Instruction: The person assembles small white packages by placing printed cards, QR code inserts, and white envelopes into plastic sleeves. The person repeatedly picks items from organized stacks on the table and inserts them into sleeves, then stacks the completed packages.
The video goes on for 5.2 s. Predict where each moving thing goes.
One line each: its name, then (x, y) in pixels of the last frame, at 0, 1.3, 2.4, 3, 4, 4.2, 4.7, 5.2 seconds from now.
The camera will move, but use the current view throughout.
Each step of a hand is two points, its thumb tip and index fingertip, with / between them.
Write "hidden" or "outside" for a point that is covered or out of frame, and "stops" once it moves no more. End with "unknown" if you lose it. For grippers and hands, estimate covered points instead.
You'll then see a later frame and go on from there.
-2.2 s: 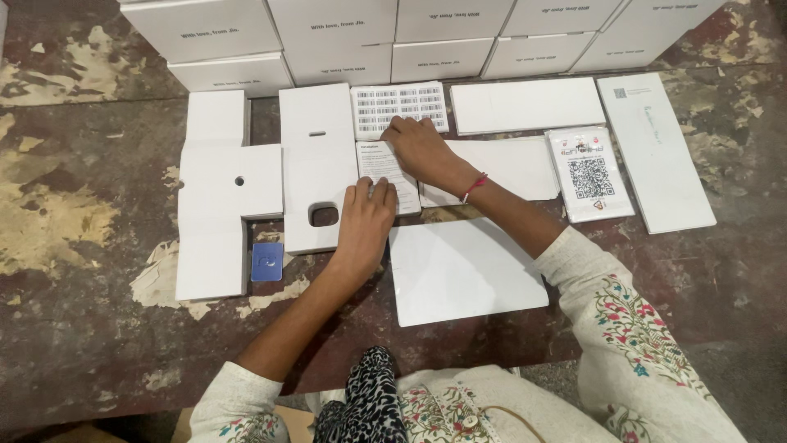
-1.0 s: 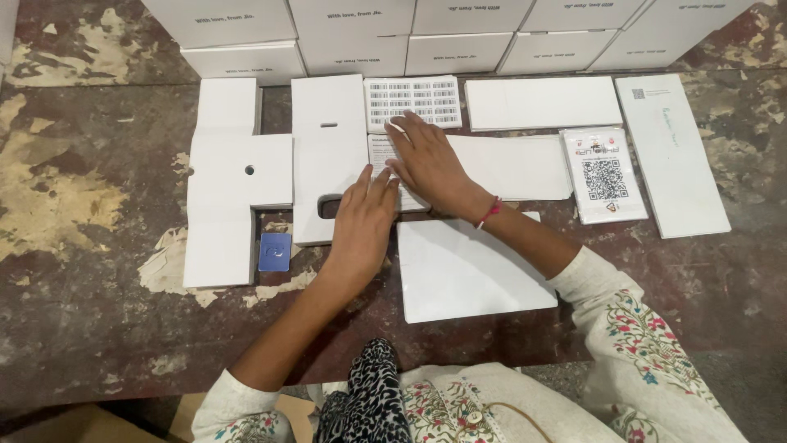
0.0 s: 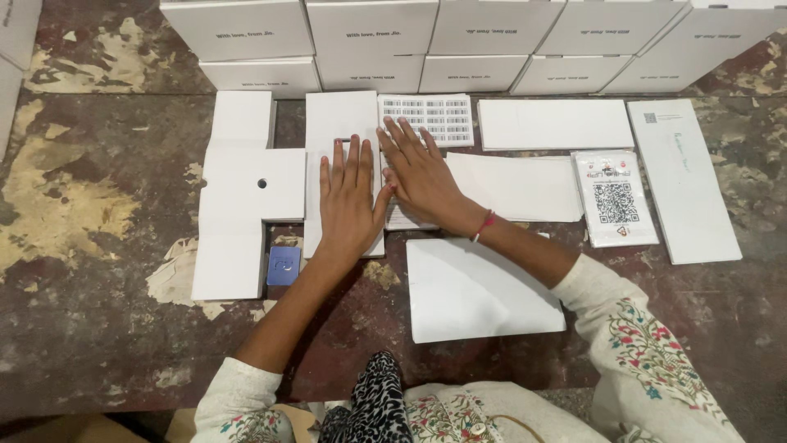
left hand: (390, 184)/(363, 144) (493, 223)/(500, 150) (498, 230)/(505, 160) (499, 230)/(501, 165) (581, 227)/(610, 180) (583, 228)/(610, 179) (582, 224)/(589, 197) (582, 229)/(597, 193)
right hand: (388, 171)/(382, 131) (533, 170)/(536, 151) (610, 206)/(604, 190) (589, 205)/(590, 190) (651, 202)/(655, 195) (651, 200)/(654, 196) (642, 199)/(645, 210) (642, 179)/(656, 194)

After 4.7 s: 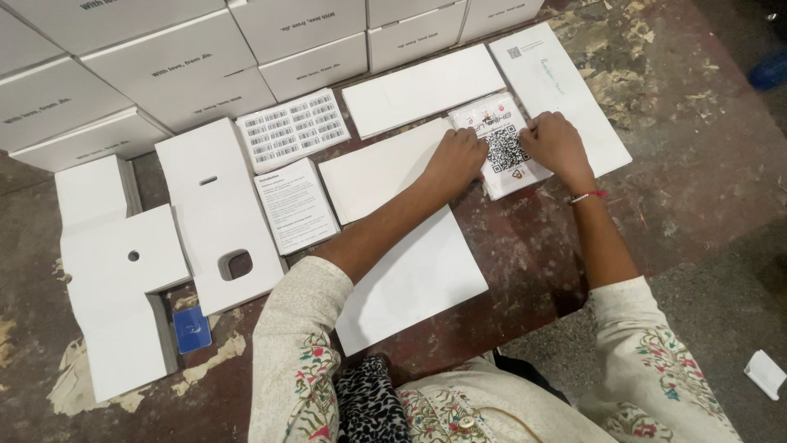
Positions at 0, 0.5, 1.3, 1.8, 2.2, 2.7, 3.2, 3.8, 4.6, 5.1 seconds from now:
stack of QR code cards: (502, 145) (507, 143) (497, 139) (500, 138) (509, 140) (526, 110) (533, 126) (530, 127) (514, 146) (507, 144)
left hand: (480, 178)/(476, 150) (481, 183)/(481, 144) (466, 135)/(457, 84) (483, 126)/(477, 83) (487, 122)/(483, 89) (498, 110)/(477, 75) (500, 134)/(494, 105) (492, 145)/(484, 108) (509, 183)/(510, 178) (516, 195)/(515, 193)
right hand: (525, 134)/(533, 143) (516, 117)/(537, 125) (502, 127)/(523, 124) (500, 140)/(521, 122) (519, 159)/(541, 145) (550, 115)/(550, 107) (535, 139)/(552, 112) (535, 147)/(538, 140) (543, 156)/(545, 139) (535, 155)/(544, 138)

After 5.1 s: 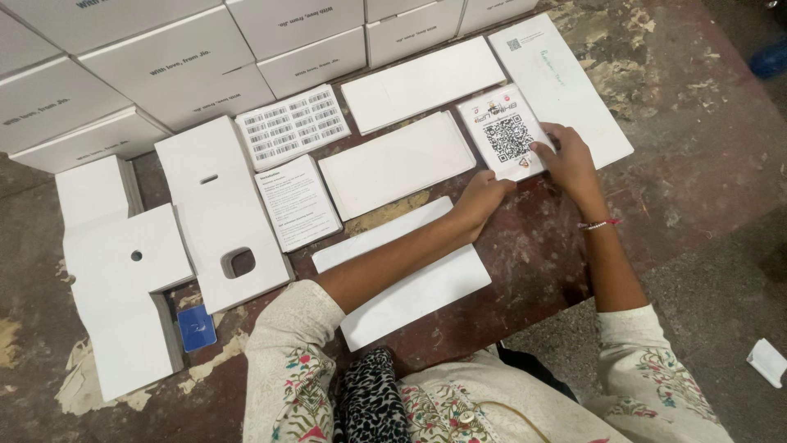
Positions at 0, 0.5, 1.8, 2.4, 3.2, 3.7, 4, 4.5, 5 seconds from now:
left hand: (515, 186)/(514, 184) (521, 185)/(514, 180) (555, 167)/(552, 104) (565, 159)/(553, 98) (562, 157)/(552, 114) (554, 157)/(557, 115) (552, 160)/(554, 120) (563, 190)/(570, 153) (402, 258)/(385, 216)
right hand: (534, 146)/(542, 128) (530, 146)/(543, 125) (597, 96)/(610, 91) (596, 100)/(609, 91) (596, 98)/(609, 91) (594, 99)/(610, 88) (593, 100)/(610, 90) (593, 102)/(607, 91) (498, 114)/(507, 96)

